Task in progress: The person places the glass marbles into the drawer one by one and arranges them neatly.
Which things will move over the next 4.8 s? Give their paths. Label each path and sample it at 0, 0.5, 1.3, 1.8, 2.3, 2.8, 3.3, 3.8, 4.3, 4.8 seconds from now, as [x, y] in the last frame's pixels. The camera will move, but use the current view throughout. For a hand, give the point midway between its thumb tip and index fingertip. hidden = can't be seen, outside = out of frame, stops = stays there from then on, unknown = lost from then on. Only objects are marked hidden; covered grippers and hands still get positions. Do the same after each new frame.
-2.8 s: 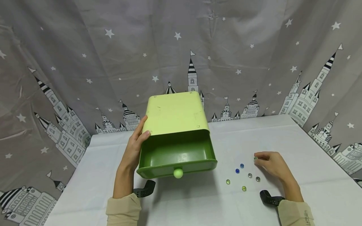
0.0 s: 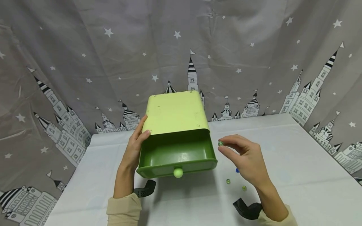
green glass marble: [220, 144] [211, 147] [206, 149] hidden hidden hidden hidden hidden hidden hidden
right hand: [213, 146] [202, 148] [198, 149] [199, 150] [199, 150] [200, 150] [222, 141] [228, 140] [228, 142] [227, 146]

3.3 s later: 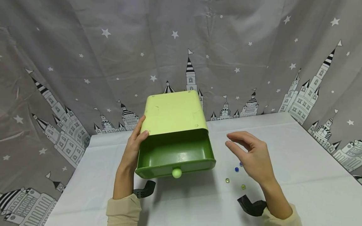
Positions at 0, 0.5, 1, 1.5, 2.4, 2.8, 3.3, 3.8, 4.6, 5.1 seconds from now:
right hand: [220, 140] [226, 139] [226, 141] [226, 146] [233, 156] [233, 161] [233, 163] [233, 162] stops

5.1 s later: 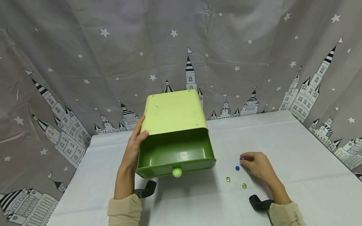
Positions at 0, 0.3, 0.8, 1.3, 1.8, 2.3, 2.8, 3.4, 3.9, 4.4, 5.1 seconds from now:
blue glass marble: [242, 159] [241, 158] [241, 155] [239, 151] [237, 146] [234, 143] [232, 143] [212, 149] [205, 150] [203, 150] hidden
right hand: [234, 159] [234, 158] [233, 156] [232, 150] [229, 145] [226, 145] [224, 144] [204, 151] [196, 151] stops

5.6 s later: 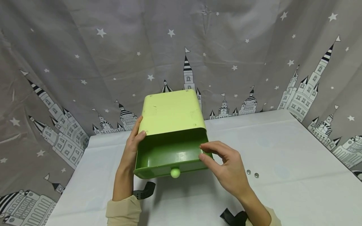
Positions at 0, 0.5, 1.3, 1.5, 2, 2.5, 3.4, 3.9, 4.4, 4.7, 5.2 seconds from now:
right hand: [193, 152] [203, 147] [208, 145] [210, 145] [215, 150] [220, 156] [226, 162] stops

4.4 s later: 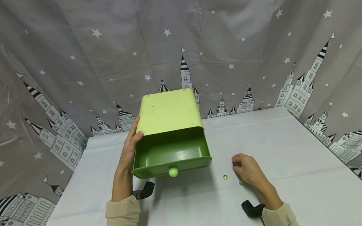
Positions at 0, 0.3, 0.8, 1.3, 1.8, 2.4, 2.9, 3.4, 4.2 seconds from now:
dark blue glass marble: [234, 164] [234, 164] [233, 163] [233, 162] [229, 158] [222, 154] [220, 148] [216, 147] [179, 146]
right hand: [226, 165] [226, 165] [225, 163] [225, 162] [221, 158] [213, 155] [211, 148] [207, 149] [170, 148]

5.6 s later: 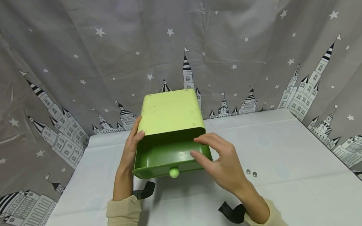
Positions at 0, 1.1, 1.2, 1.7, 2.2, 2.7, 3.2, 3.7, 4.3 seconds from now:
right hand: [186, 148] [235, 160] [239, 161] [246, 165] [247, 167] [247, 171] [247, 175] stops

